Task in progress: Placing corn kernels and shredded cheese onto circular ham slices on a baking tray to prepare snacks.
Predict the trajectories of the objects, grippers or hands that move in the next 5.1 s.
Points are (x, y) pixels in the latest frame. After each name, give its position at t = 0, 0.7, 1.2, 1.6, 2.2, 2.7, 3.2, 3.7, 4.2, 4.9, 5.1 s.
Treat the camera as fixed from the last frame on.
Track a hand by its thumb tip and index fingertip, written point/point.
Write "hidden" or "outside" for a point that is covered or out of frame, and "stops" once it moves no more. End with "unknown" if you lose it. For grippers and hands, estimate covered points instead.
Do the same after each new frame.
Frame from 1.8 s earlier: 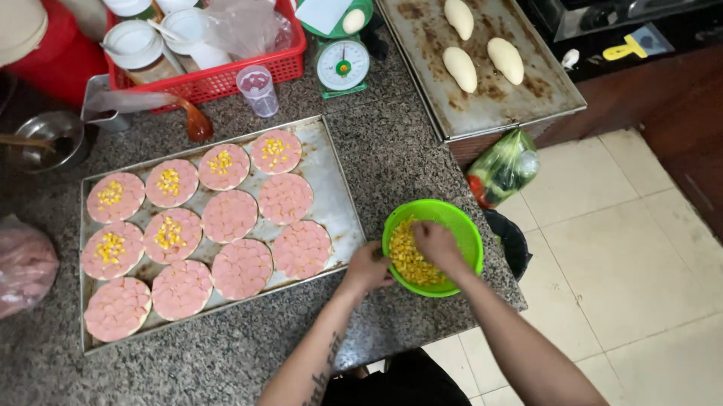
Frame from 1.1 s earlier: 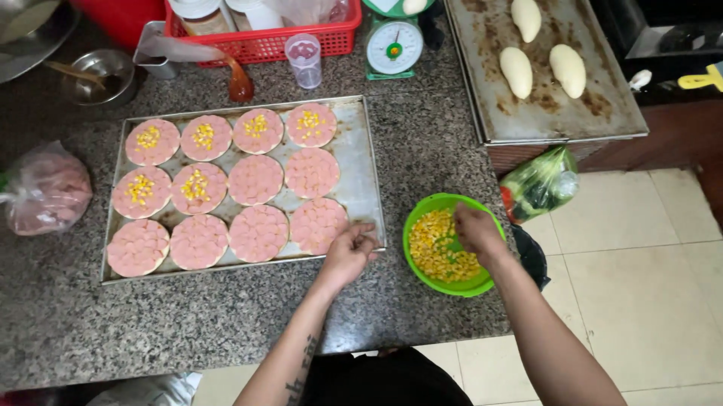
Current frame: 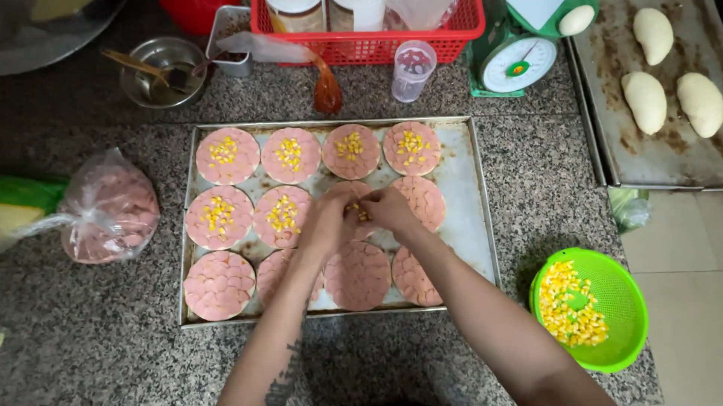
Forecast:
left hand: (357, 213)/(361, 206) (342, 208)/(348, 208) (342, 215)/(353, 209) (348, 211)/(353, 202) (365, 226)/(363, 206) (361, 210)/(370, 202) (349, 195)/(357, 195) (337, 218)/(345, 216) (360, 222)/(357, 223) (536, 295)/(515, 281) (539, 300)/(532, 302)
right hand: (356, 208)/(360, 204) (371, 205)/(365, 197) (371, 213)/(368, 205) (374, 211)/(368, 203) (357, 201)/(357, 204) (360, 208)/(365, 205) (365, 216)/(364, 213) (374, 218)/(377, 217) (423, 212)/(420, 215) (560, 293)/(564, 290) (538, 294)/(542, 298)

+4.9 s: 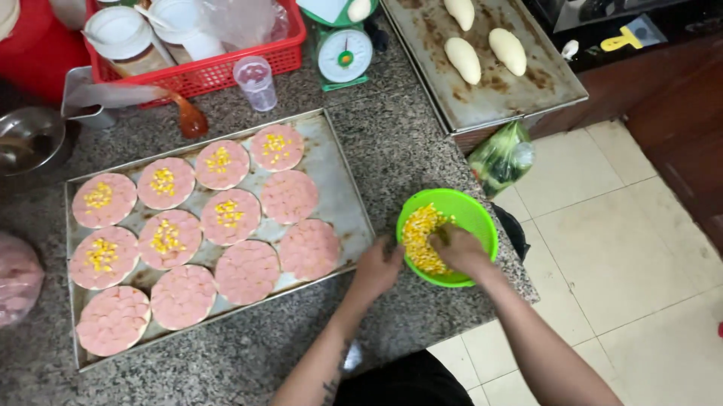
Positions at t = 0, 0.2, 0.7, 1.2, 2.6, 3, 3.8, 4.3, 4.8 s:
left hand: (401, 247)/(392, 242) (408, 251)/(410, 255) (392, 251)/(395, 253) (385, 249)/(383, 247) (288, 200)/(292, 193) (280, 201)/(285, 194) (267, 200)/(278, 187) (265, 203)/(277, 188) (268, 207)/(269, 204)
right hand: (430, 240)/(440, 237) (412, 246)/(423, 249) (413, 231)/(416, 245) (434, 214)/(430, 223) (302, 197)/(302, 194) (305, 191)/(299, 189) (305, 208)/(306, 201) (308, 201)/(309, 210) (314, 199)/(308, 199)

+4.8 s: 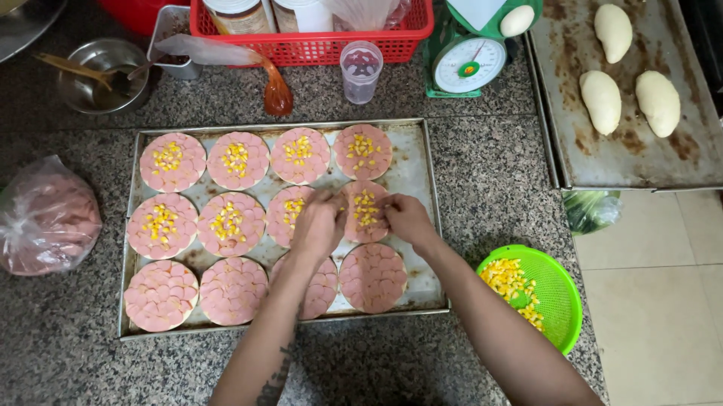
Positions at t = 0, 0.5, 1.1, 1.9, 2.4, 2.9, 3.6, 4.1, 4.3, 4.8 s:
handful of corn kernels: hidden hidden hidden hidden (529, 288) (526, 285) (523, 281) (373, 308) (266, 307) (146, 297)
left hand: (344, 213)/(345, 210) (340, 214)/(350, 207) (385, 241)/(389, 230) (481, 303)/(471, 282) (466, 290)/(457, 272) (465, 292)/(459, 283) (441, 295)/(433, 274) (373, 318)/(375, 282) (275, 307)/(269, 283) (150, 301)/(152, 292)
right hand: (388, 210)/(380, 206) (370, 202)/(365, 202) (498, 214)/(485, 220) (470, 266)/(476, 270) (517, 267)/(505, 266) (472, 274)/(472, 286) (515, 247)/(504, 261) (360, 261)/(356, 277) (257, 277)/(260, 282) (191, 273)/(199, 264)

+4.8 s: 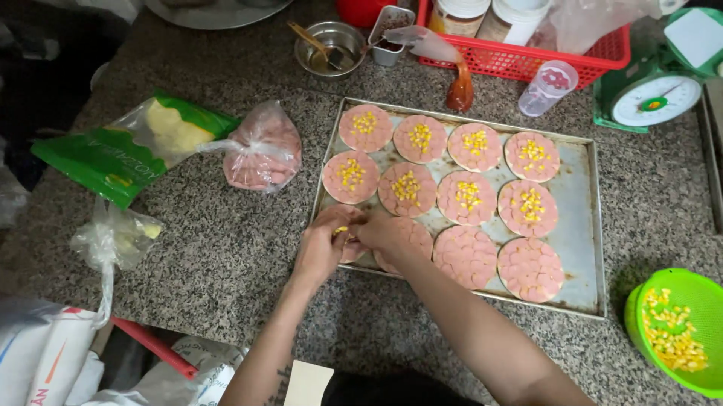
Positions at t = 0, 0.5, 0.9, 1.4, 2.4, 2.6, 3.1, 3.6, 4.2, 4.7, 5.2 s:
green plastic colander: (689, 334) (689, 334) (689, 334) (689, 334) (689, 334) (689, 334) (689, 334) (689, 334) (689, 334) (703, 322) (696, 330)
left hand: (352, 232)/(355, 225) (343, 224)/(350, 218) (335, 228)/(344, 220) (334, 231)/(349, 224) (329, 221)/(340, 216) (329, 222)/(342, 213) (325, 232)/(338, 222) (350, 225)/(364, 213) (561, 278)/(574, 268) (645, 319)/(624, 287) (635, 302)/(626, 282)
right hand: (351, 228)/(353, 222) (356, 223)/(354, 217) (350, 221)/(350, 229) (350, 234)/(354, 236) (358, 220)/(361, 213) (355, 223)/(352, 219) (362, 219)/(358, 214) (393, 216)/(384, 222) (610, 278)/(592, 280) (649, 289)/(637, 283) (678, 300)/(668, 288)

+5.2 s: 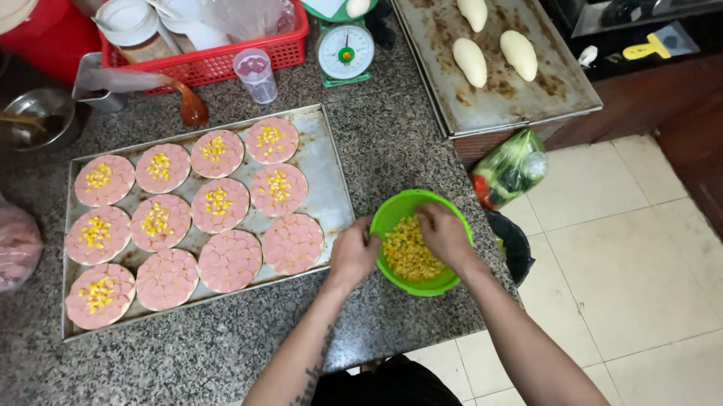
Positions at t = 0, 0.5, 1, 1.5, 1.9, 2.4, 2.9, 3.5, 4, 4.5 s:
handful of corn kernels: hidden hidden hidden (400, 233) (216, 266) (158, 280) (159, 281) (160, 283) (166, 277) (157, 279)
left hand: (374, 239)/(374, 223) (374, 235)/(376, 221) (354, 232)/(354, 221) (309, 249)/(314, 236) (210, 283)/(207, 244) (146, 286)/(149, 273) (140, 282)/(148, 274) (129, 294)/(141, 283) (143, 286)/(152, 281) (132, 278)/(145, 270)
right hand: (419, 219)/(416, 211) (408, 231)/(416, 228) (422, 199)/(417, 219) (396, 207)/(393, 222) (203, 248)/(201, 259) (174, 271)/(187, 268) (173, 268)/(176, 265) (175, 265)/(174, 260) (185, 270)/(185, 264) (176, 267)/(181, 263)

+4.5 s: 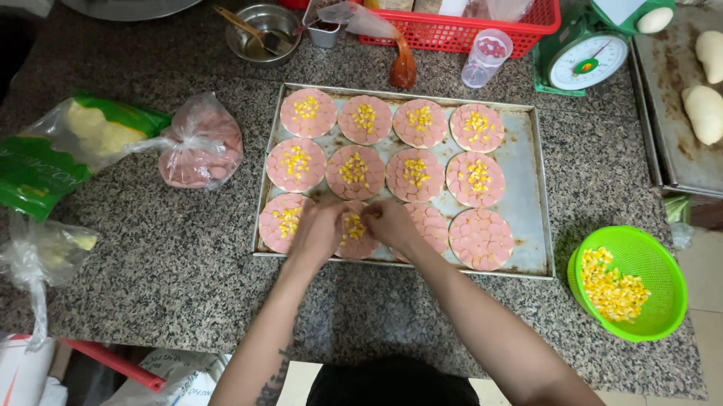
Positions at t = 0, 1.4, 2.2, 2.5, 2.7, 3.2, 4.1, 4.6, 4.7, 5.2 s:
green plastic colander: (628, 283) (628, 283) (628, 283) (628, 283) (628, 283) (628, 283) (621, 270) (650, 279) stops
handful of corn kernels: hidden hidden hidden hidden hidden hidden hidden (603, 255) (563, 249) (434, 237)
left hand: (342, 220)/(351, 215) (352, 220)/(358, 216) (336, 233)/(343, 227) (339, 229)/(343, 224) (371, 224)/(374, 219) (555, 266)/(547, 238) (574, 259)/(558, 242) (577, 256)/(572, 239) (579, 260)/(575, 236) (437, 239)/(437, 224)
right hand: (367, 221)/(363, 217) (362, 215)/(360, 211) (385, 203)/(378, 206) (409, 198)/(407, 211) (435, 205)/(426, 214) (624, 260)/(620, 269) (615, 240)/(600, 250) (602, 227)/(594, 240) (556, 222)/(550, 234) (433, 221)/(425, 227)

